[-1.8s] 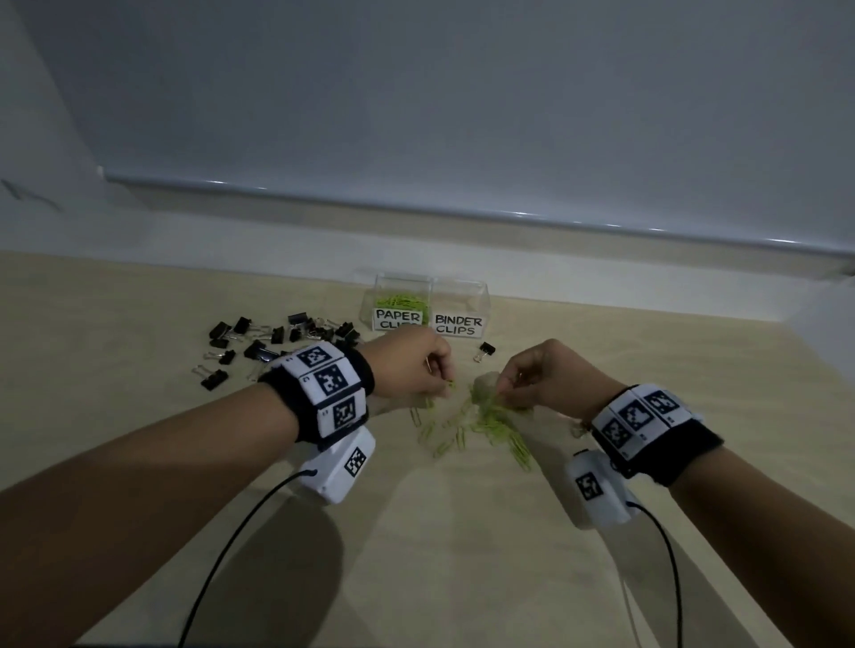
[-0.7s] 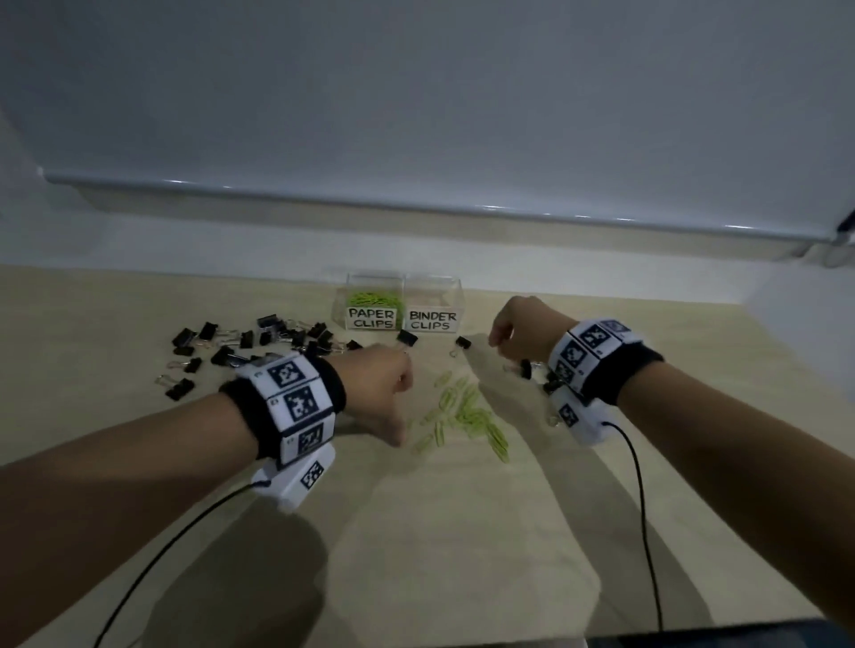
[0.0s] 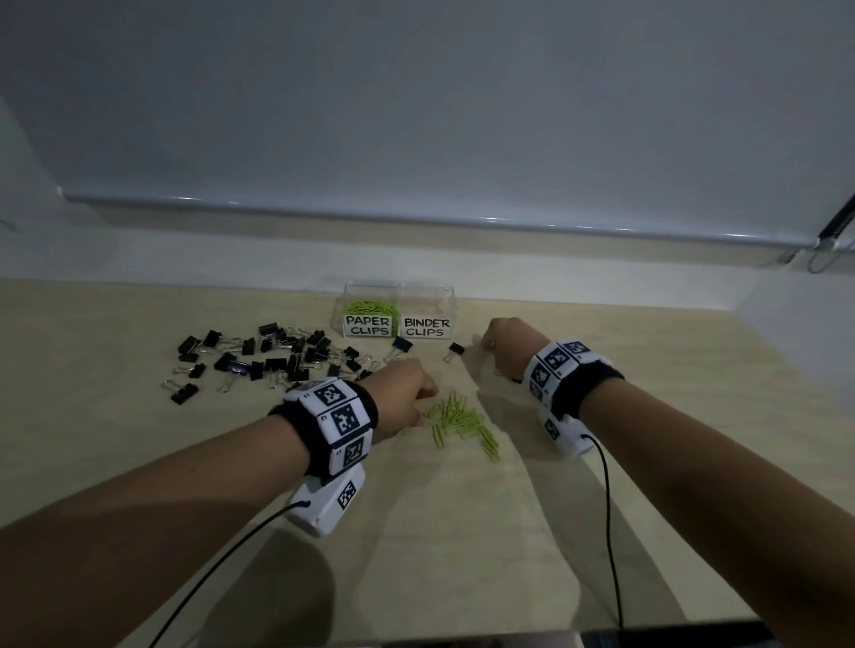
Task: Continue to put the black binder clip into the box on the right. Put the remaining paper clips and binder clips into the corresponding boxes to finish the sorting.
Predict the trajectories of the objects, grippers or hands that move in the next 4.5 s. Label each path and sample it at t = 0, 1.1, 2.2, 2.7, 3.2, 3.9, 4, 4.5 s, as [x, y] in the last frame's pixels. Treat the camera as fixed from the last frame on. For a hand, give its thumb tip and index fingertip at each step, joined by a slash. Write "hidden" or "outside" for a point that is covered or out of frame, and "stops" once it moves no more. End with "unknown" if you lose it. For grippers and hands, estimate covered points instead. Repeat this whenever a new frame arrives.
bunch of green paper clips: [462, 421] [460, 424] [463, 434] [464, 435] [464, 430] [440, 323] [410, 291] hidden
left hand: [426, 415]/[432, 387] [424, 403]/[420, 402] [391, 432]/[413, 388] [448, 434]/[450, 415] [454, 442]/[446, 425] [402, 368]/[404, 368] [383, 332]/[381, 333] [374, 299]/[372, 295]
right hand: [504, 348]/[494, 348] [468, 410]/[465, 408] [486, 400]/[459, 380] [482, 451]/[465, 421] [474, 440]/[480, 427] [437, 332]/[449, 331] [408, 301]/[419, 299] [423, 312]/[418, 301]

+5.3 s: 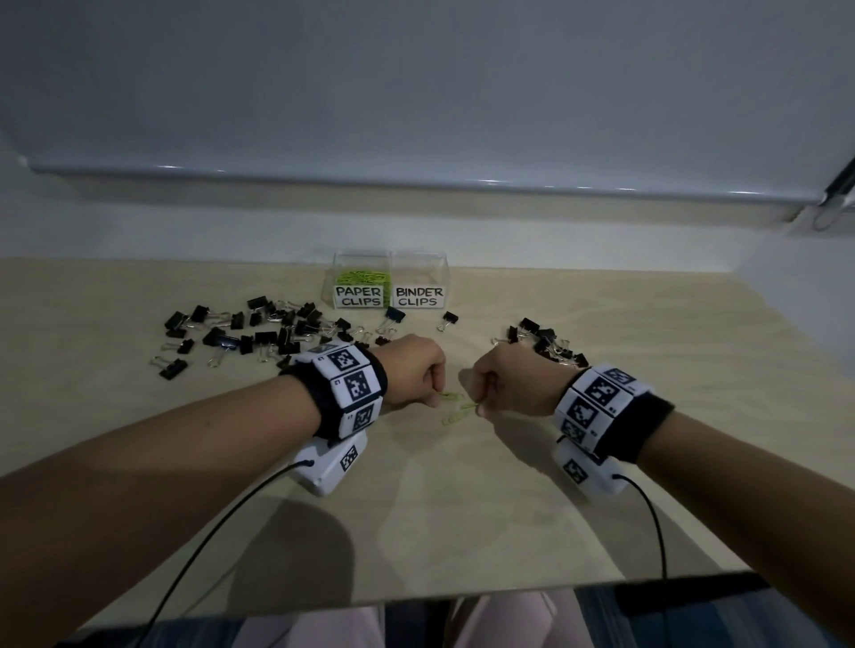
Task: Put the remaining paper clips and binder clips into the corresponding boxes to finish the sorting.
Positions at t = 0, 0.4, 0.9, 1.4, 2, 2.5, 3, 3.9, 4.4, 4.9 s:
few green paper clips: [458, 409] [449, 398] [421, 378] [393, 358] hidden hidden hidden hidden hidden hidden
bunch of black binder clips: [529, 327] [529, 327] [529, 327] [529, 327] hidden hidden hidden [527, 339] [511, 340] [455, 263]
left hand: [441, 401]/[439, 387] [421, 386]/[427, 385] [436, 382]/[439, 390] [389, 354]/[384, 356] [348, 256]/[345, 263] [403, 243]/[419, 244] [394, 267]/[408, 267] [509, 347]/[511, 342] [485, 341]/[483, 328] [428, 260]/[426, 251]
right hand: [486, 408]/[482, 401] [505, 400]/[489, 398] [460, 425]/[456, 423] [460, 420]/[458, 414] [384, 260]/[379, 257] [436, 243]/[443, 239] [435, 250]/[431, 246] [527, 346]/[525, 337] [513, 348]/[517, 334] [457, 262]/[464, 249]

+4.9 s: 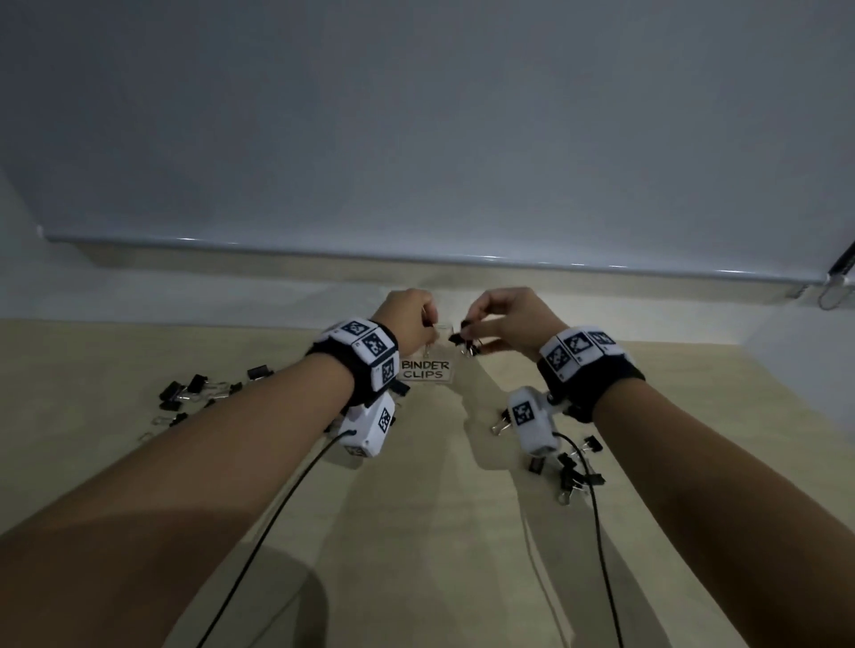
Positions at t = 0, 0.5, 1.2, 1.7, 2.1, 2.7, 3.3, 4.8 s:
bunch of black binder clips: [464, 342] [425, 354] hidden hidden hidden hidden hidden hidden
left hand: [435, 334]/[434, 324] [395, 351]/[406, 351] [397, 399]/[406, 395] [397, 434]/[394, 434] [386, 418]/[382, 422] [429, 321]/[429, 323] [475, 417]/[482, 426] [347, 391]/[349, 380]
right hand: [465, 339]/[473, 327] [451, 332]/[445, 330] [523, 424]/[518, 417] [531, 462]/[520, 460] [461, 371]/[461, 370] [510, 354]/[497, 348] [597, 441]/[594, 440] [552, 445]/[529, 424]

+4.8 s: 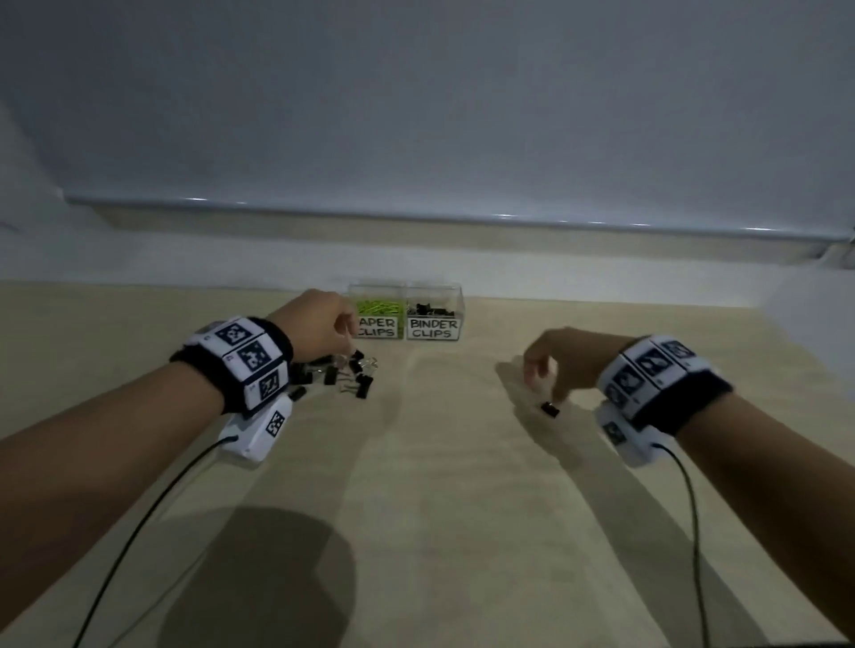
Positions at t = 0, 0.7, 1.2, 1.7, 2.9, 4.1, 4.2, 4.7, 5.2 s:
bunch of black binder clips: [361, 382] [356, 383] [352, 381] [384, 355] hidden hidden hidden hidden hidden
bunch of black binder clips: hidden [319, 373] [305, 381] [338, 362] hidden hidden hidden hidden hidden
left hand: [353, 349]/[355, 338] [328, 381]/[320, 379] [306, 399]/[290, 391] [328, 373]/[323, 365] [319, 393]/[329, 346] [349, 375]/[348, 371] [361, 359]/[359, 356] [443, 292]/[440, 294] [264, 321]/[258, 309]
right hand: [554, 401]/[532, 382] [359, 399]/[361, 382] [356, 392]/[344, 385] [383, 368]/[377, 353] [346, 391]/[336, 371] [409, 369]/[403, 365] [420, 335]/[416, 330] [466, 303]/[450, 307] [405, 397]/[392, 388]

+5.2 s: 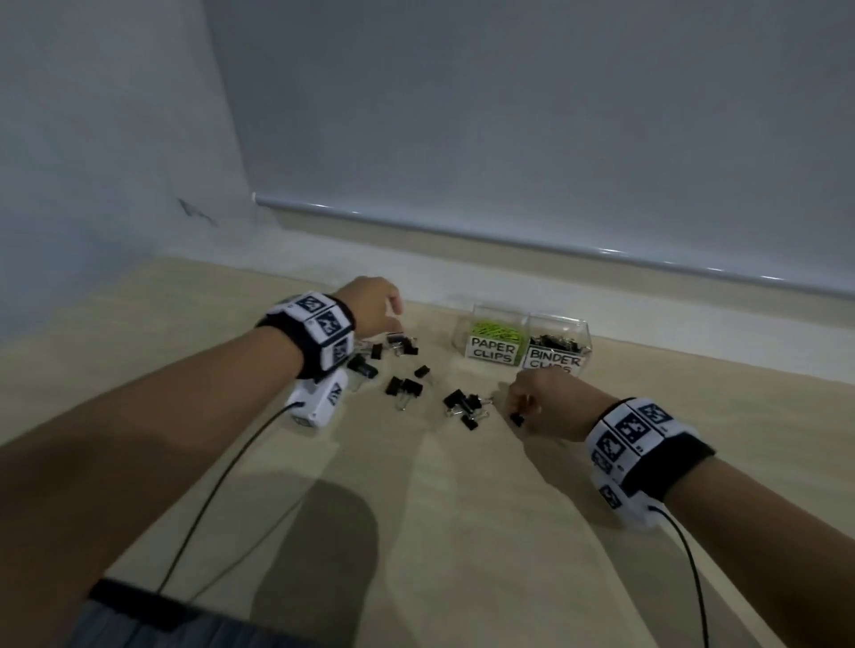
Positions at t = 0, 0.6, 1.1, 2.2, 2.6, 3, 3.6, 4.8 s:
bunch of black binder clips: [403, 387] [411, 386] [425, 386] hidden hidden hidden hidden hidden
black binder clip: hidden hidden hidden [427, 388] [427, 391] [422, 368] [437, 373] hidden
left hand: [403, 327]/[398, 315] [426, 414]/[420, 373] [413, 394]/[418, 393] [450, 340]/[453, 338] [415, 390]/[437, 392] [429, 367]/[414, 357] [430, 376]/[425, 366] [369, 359]/[349, 321]
right hand: [525, 426]/[512, 414] [458, 402]/[451, 393] [468, 401]/[462, 389] [509, 398]/[490, 390] [481, 403]/[484, 410] [470, 421]/[471, 417] [476, 429]/[480, 429] [631, 380]/[621, 371]

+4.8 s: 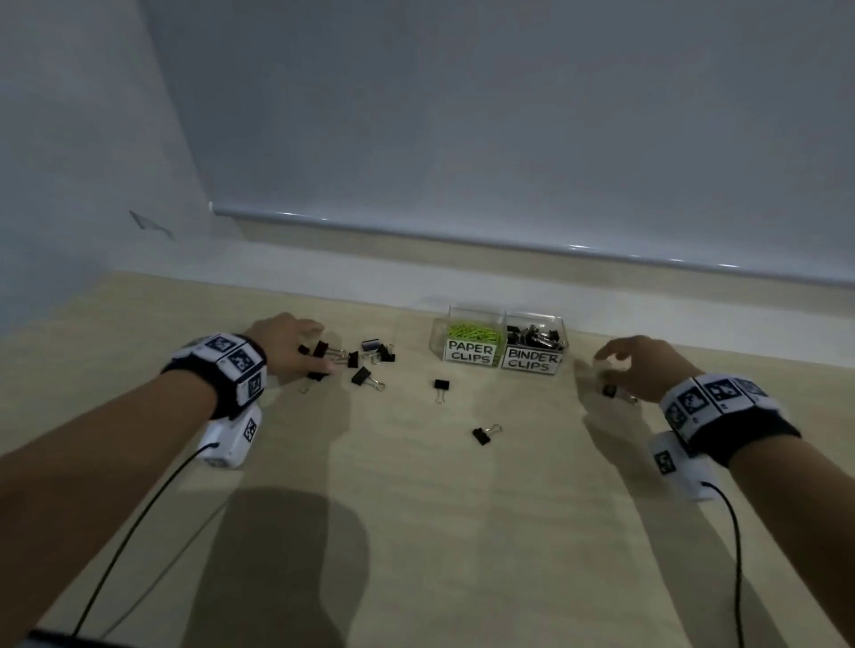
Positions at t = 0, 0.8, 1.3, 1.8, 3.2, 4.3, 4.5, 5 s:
black binder clip: hidden [416, 413] [424, 414] [424, 414] [417, 412] [492, 429] [530, 370] hidden
black binder clip: hidden hidden [397, 430] [397, 430] [397, 430] [427, 419] [430, 421] hidden
left hand: [344, 370]/[321, 332] [413, 438]/[405, 402] [401, 415]/[394, 405] [469, 347]/[460, 340] [391, 436]/[384, 403] [402, 433]/[407, 439] [444, 406]/[443, 412] [541, 315]/[532, 303]
right hand: [607, 374]/[598, 365] [467, 442]/[463, 431] [496, 421]/[482, 425] [494, 444]/[490, 440] [431, 412]/[408, 407] [493, 440]/[482, 428] [524, 393]/[521, 383] [557, 319]/[550, 300]

